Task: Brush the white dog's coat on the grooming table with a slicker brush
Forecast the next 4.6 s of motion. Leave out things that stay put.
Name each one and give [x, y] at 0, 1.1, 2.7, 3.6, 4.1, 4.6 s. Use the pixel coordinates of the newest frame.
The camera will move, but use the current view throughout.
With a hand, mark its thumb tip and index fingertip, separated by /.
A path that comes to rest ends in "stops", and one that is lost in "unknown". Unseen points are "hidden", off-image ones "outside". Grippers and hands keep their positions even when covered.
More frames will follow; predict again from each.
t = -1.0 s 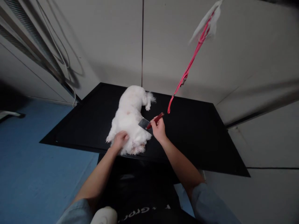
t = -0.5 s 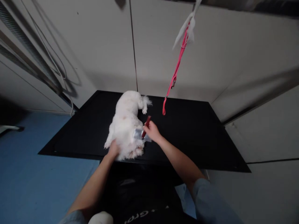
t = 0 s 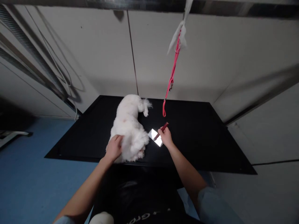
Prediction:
red-handled slicker brush: [158, 135] [133, 143] [136, 132] [142, 132] [146, 138] [135, 145]
small white dog: [129, 128] [122, 125] [120, 127] stops
left hand: [124, 143]/[126, 139] [117, 148]/[120, 152] [115, 150]/[117, 151] [121, 148]/[122, 148] [122, 149]/[123, 152] [123, 150]/[124, 154]
right hand: [160, 128]/[162, 128] [136, 133]/[138, 132] [135, 129]/[136, 128] [141, 130]/[143, 129] [146, 133]/[148, 133] [141, 133]/[143, 133]

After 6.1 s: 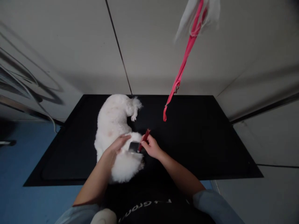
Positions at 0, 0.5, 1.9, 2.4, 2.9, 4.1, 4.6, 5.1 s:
red-handled slicker brush: [140, 145] [150, 128] [144, 131] [143, 133] [141, 136] [144, 140] [132, 140] [133, 125]
left hand: [133, 137]/[133, 137] [130, 127]/[138, 134] stops
right hand: [148, 134]/[148, 133] [152, 128]/[152, 126] [141, 129]/[141, 128] [142, 127]/[142, 125] [144, 128]/[144, 126] [149, 131]/[149, 130] [133, 130]/[133, 129] [130, 123]/[130, 122]

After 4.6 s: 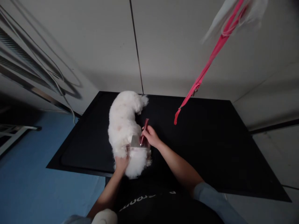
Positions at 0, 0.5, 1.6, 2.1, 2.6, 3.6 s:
red-handled slicker brush: [142, 139] [143, 124] [140, 127] [145, 141] [138, 145] [136, 176]
small white dog: [126, 130] [126, 132] [125, 131] [125, 131] [125, 133] [125, 138]
right hand: [143, 129]/[143, 128] [141, 122]/[141, 121] [139, 125]/[140, 124] [149, 133]/[151, 133] [144, 156]/[142, 153] [134, 188]/[135, 187]

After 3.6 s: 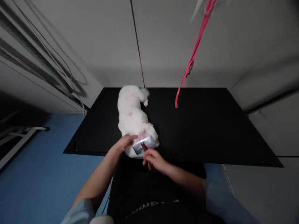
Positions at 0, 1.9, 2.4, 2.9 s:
red-handled slicker brush: [145, 147] [151, 158] [147, 152] [155, 152]
left hand: [139, 136]/[138, 136] [139, 138]/[137, 135] [133, 139]/[132, 136] unknown
right hand: [144, 156]/[144, 156] [152, 166]/[149, 169] [149, 170]/[146, 173] [154, 166]/[149, 170]

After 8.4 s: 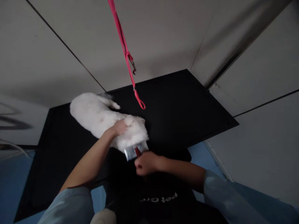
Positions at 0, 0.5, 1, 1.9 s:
red-handled slicker brush: [137, 151] [128, 161] [133, 177] [136, 174]
small white dog: [106, 119] [97, 130] [99, 132] [102, 135]
left hand: [131, 128]/[131, 128] [125, 137]/[123, 139] unknown
right hand: [138, 173]/[139, 173] [134, 186]/[137, 186] [140, 188]/[143, 188] [144, 186]/[147, 185]

